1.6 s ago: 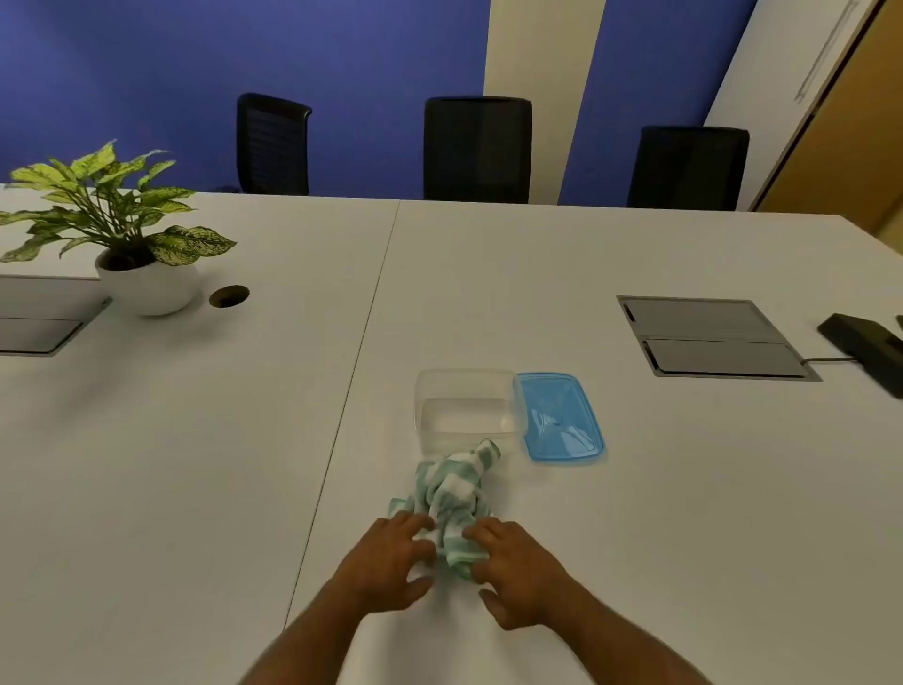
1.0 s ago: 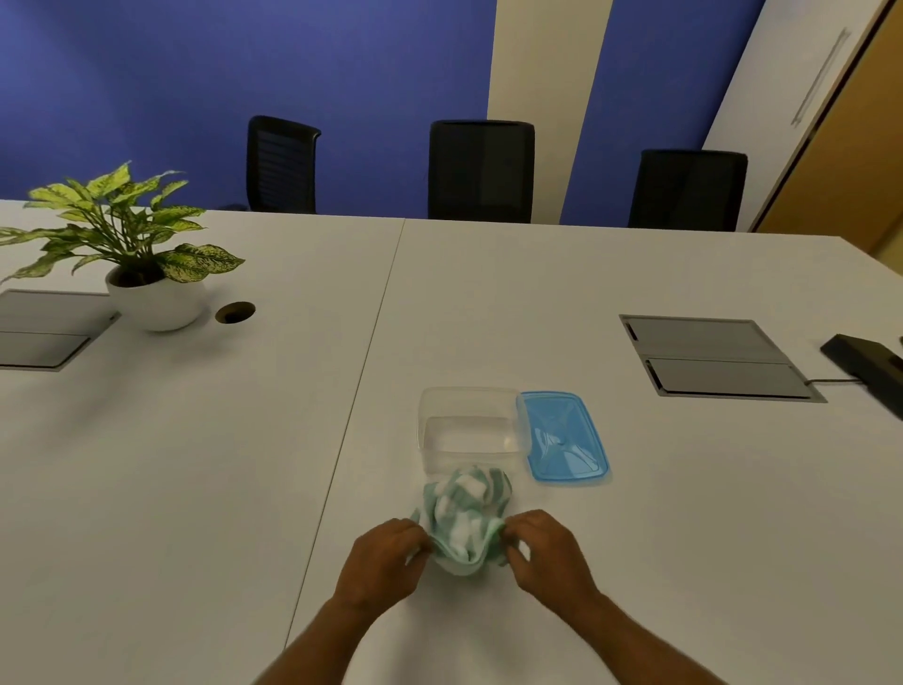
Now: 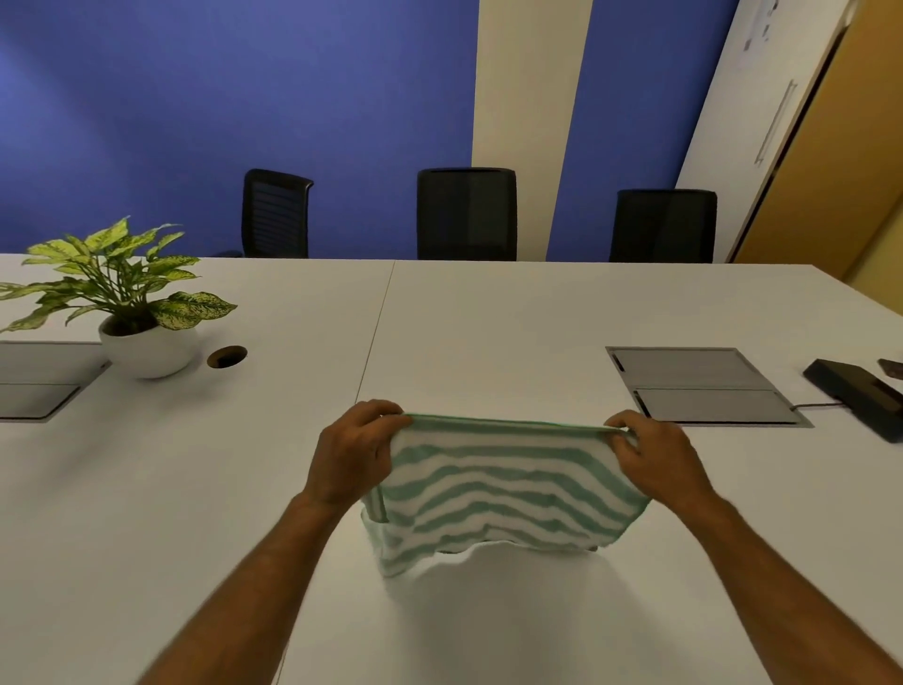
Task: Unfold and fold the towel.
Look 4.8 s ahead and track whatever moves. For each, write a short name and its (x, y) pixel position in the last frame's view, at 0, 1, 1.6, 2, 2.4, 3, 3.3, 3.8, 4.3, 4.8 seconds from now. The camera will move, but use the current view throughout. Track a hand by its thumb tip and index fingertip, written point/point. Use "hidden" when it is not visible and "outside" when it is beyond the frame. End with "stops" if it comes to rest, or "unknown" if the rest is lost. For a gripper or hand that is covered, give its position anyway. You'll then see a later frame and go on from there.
green and white striped towel: (501, 487) (505, 443) (456, 465) (471, 462) (494, 425) (523, 363) (516, 355) (497, 353) stops
left hand: (387, 428)/(404, 425) (338, 344)/(329, 358) (487, 350)/(447, 339) (522, 305)/(489, 305) (501, 329)/(491, 330) (421, 298)/(418, 301) (391, 251)/(386, 251) (350, 230)/(352, 233) (368, 221)/(375, 213) (433, 221)/(431, 197)
right hand: (614, 437)/(604, 435) (648, 384)/(658, 393) (565, 390)/(565, 361) (482, 327)/(477, 305) (507, 274)/(507, 274) (614, 199)/(621, 191) (653, 177)/(658, 175) (654, 201)/(671, 202) (656, 217)/(629, 208) (585, 205)/(580, 186)

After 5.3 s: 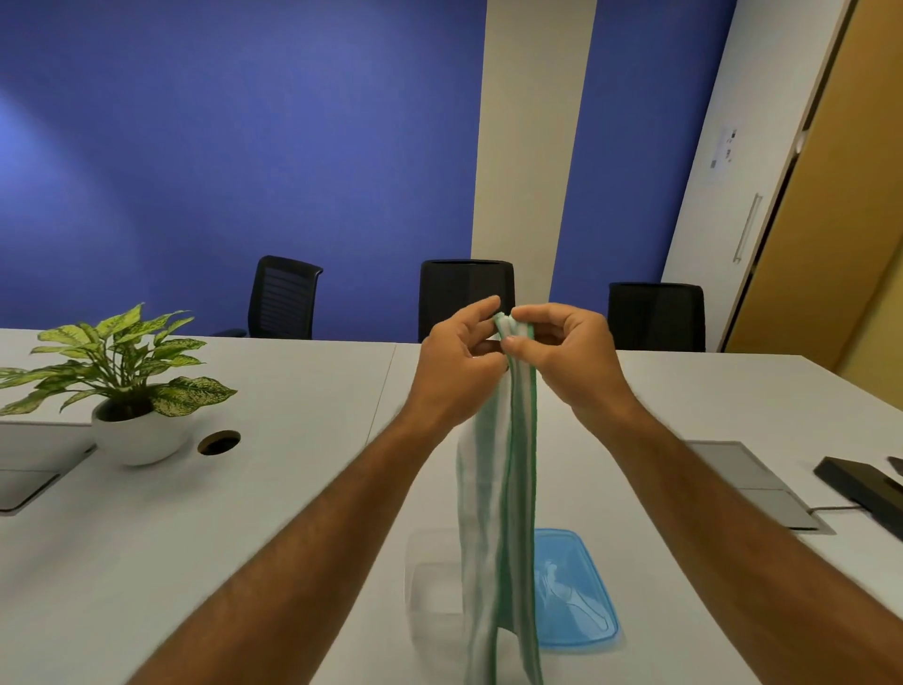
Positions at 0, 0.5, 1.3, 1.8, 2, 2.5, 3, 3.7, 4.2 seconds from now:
green and white striped towel: (499, 494) (498, 504) (521, 491) (488, 480) (494, 485) (498, 495) (491, 495) (436, 475) (422, 428)
left hand: (501, 359)/(491, 300) (508, 377)/(481, 288) (459, 384)/(446, 374) (463, 339)/(439, 331) (452, 341)/(434, 328) (488, 352)/(469, 322) (527, 342)/(518, 342) (498, 297)/(485, 299) (477, 249)/(466, 251)
right hand: (503, 333)/(512, 310) (507, 328)/(515, 317) (542, 338)/(549, 330) (567, 340)/(566, 319) (559, 335)/(560, 322) (525, 346)/(525, 338) (530, 366)/(534, 358) (477, 449)/(473, 454) (459, 517)/(459, 525)

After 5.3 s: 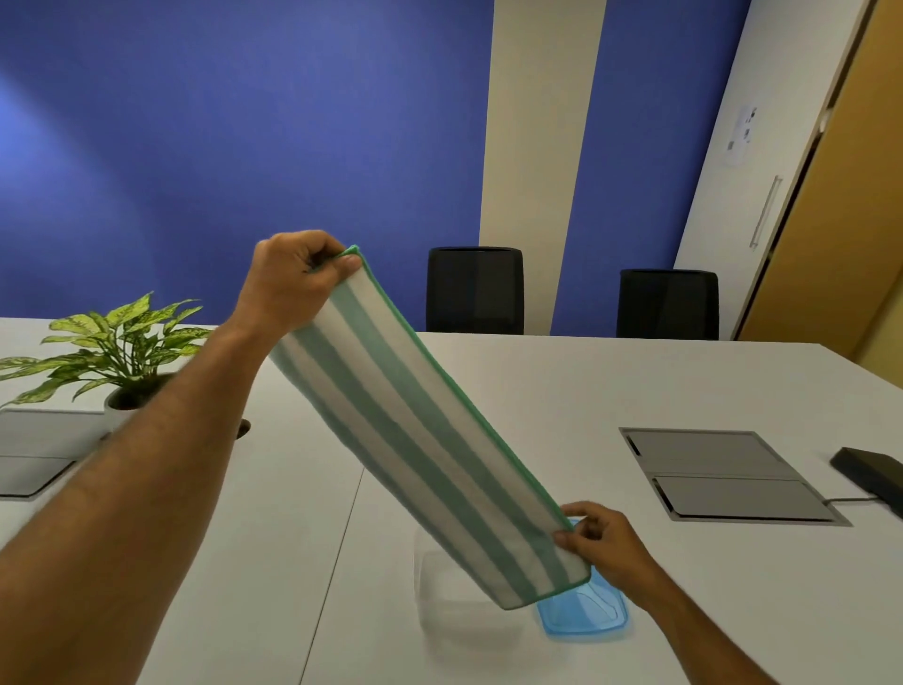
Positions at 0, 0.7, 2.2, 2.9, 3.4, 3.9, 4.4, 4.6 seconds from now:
green and white striped towel: (423, 438) (424, 480) (481, 510) (479, 523) (478, 506) (472, 504) (476, 535) (479, 540)
left hand: (355, 252)/(344, 261) (293, 349)/(279, 350) (317, 525)/(338, 463) (416, 471)/(425, 414) (478, 489)/(476, 415) (480, 481)/(479, 398) (474, 451)/(456, 383) (471, 455)/(462, 391)
right hand: (557, 545)/(559, 528) (610, 518)/(602, 504) (656, 547)/(632, 493) (564, 477)/(545, 418) (496, 477)/(491, 410) (482, 485)/(473, 407) (466, 475)/(466, 458) (477, 465)/(484, 459)

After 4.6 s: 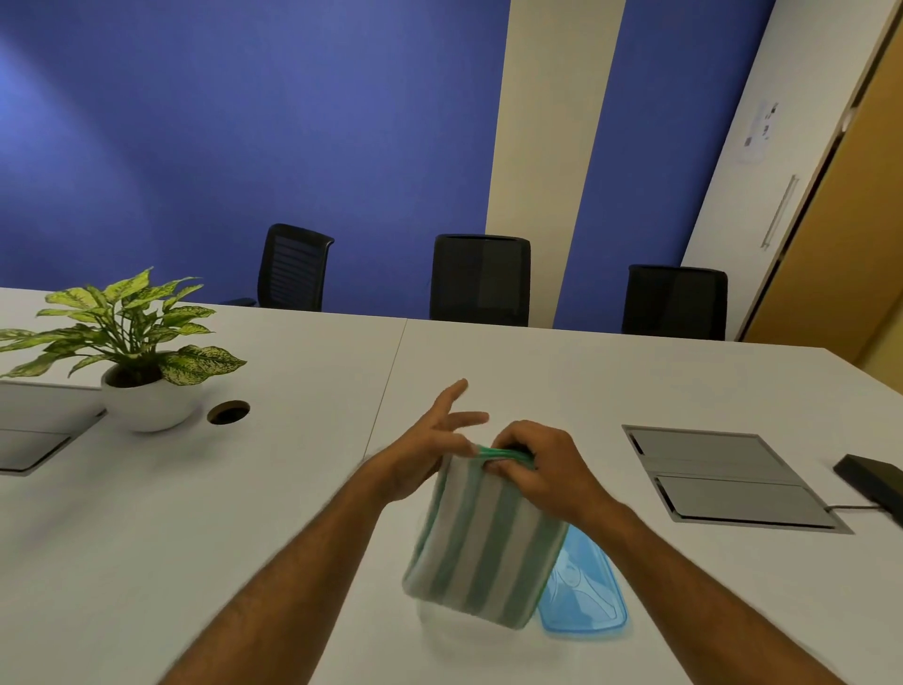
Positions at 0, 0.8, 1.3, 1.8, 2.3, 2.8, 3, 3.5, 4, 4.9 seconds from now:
green and white striped towel: (487, 540) (514, 500) (520, 482) (515, 476) (504, 485) (508, 485) (506, 488) (504, 496) (510, 497) (509, 490)
left hand: (483, 452)/(473, 384) (477, 497)/(461, 457) (444, 478)/(427, 433) (442, 439)/(420, 411) (440, 453)/(445, 426) (443, 477)/(448, 436) (443, 477)/(448, 436) (426, 513)/(443, 444) (456, 508)/(470, 430) (506, 513)/(508, 411)
right hand: (488, 462)/(494, 457) (527, 434)/(532, 431) (579, 428)/(576, 425) (590, 424)/(592, 437) (580, 470)/(565, 455) (590, 463)/(608, 459) (585, 471)/(571, 458) (581, 519)/(567, 449) (563, 513)/(545, 432) (479, 493)/(506, 423)

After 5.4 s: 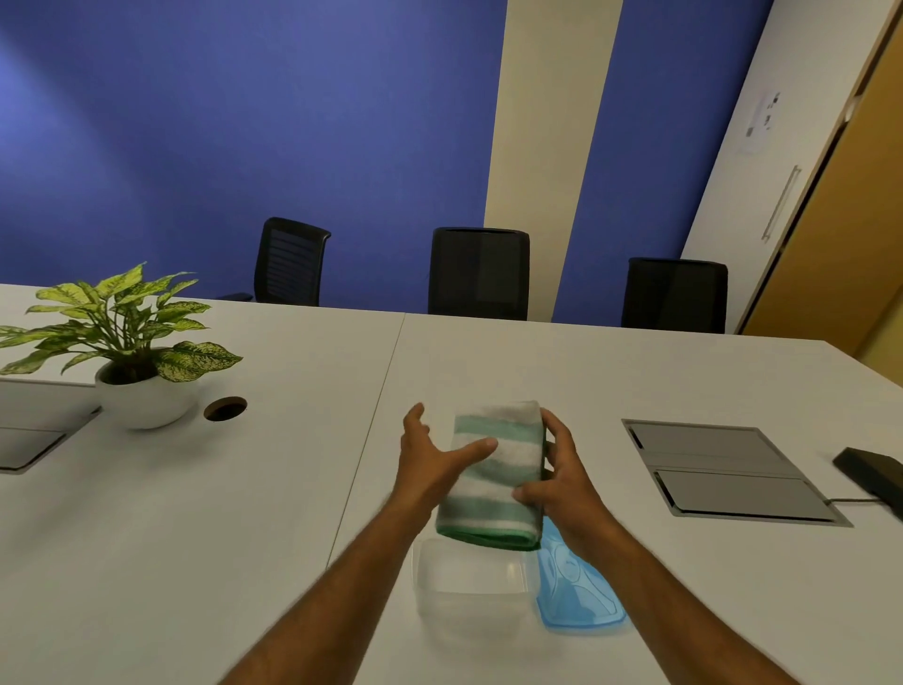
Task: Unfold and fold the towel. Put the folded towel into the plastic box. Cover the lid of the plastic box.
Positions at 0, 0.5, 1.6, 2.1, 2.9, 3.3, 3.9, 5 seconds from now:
green and white striped towel: (495, 476) (488, 504) (488, 498) (480, 526) (471, 561) stops
blue plastic lid: (576, 585) (576, 585) (576, 585) (576, 585) (576, 585) (576, 585) (574, 584) (610, 566)
left hand: (493, 443)/(429, 405) (501, 499)/(492, 449) (450, 490)/(423, 486) (455, 551)/(452, 505) (452, 572)/(446, 531) (460, 568)/(451, 536) (562, 529)/(542, 500) (615, 532)/(585, 527)
right hand: (517, 501)/(529, 415) (509, 453)/(544, 404) (536, 501)/(543, 468) (519, 545)/(502, 515) (505, 573)/(490, 544) (501, 574)/(490, 538) (597, 546)/(599, 543) (648, 582)/(655, 568)

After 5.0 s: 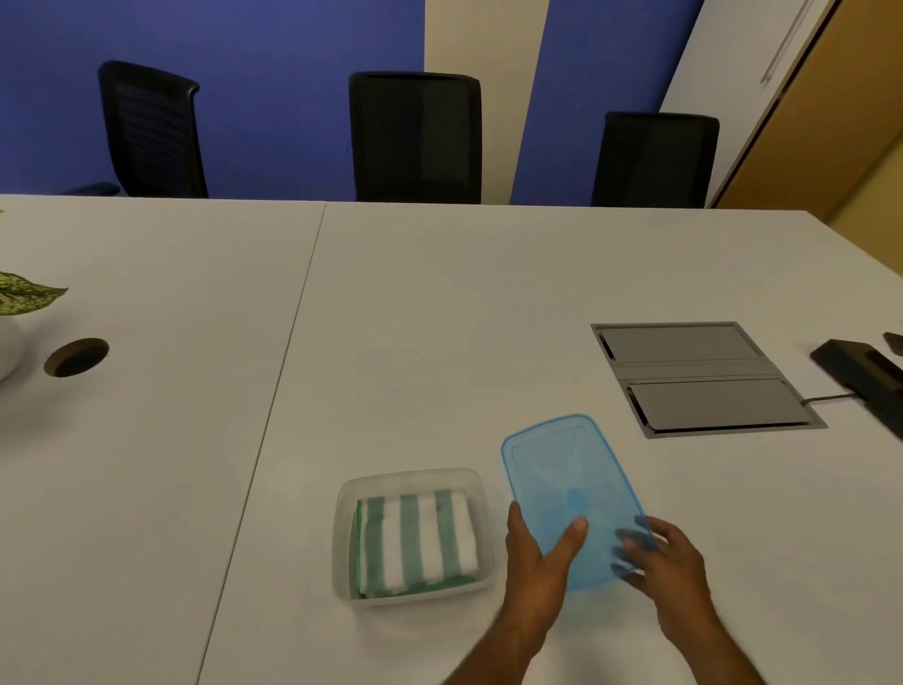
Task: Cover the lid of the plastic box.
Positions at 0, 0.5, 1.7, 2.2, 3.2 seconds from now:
blue plastic lid: (576, 500) (519, 476) (426, 525) stops
left hand: (595, 521)/(553, 498) (451, 450)/(466, 458) (374, 529)/(351, 514) (382, 528)/(346, 522) (347, 489)/(340, 506)
right hand: (625, 546)/(633, 527) (582, 520)/(573, 510) (469, 532)/(479, 506) (465, 537)/(481, 512) (468, 530)/(488, 521)

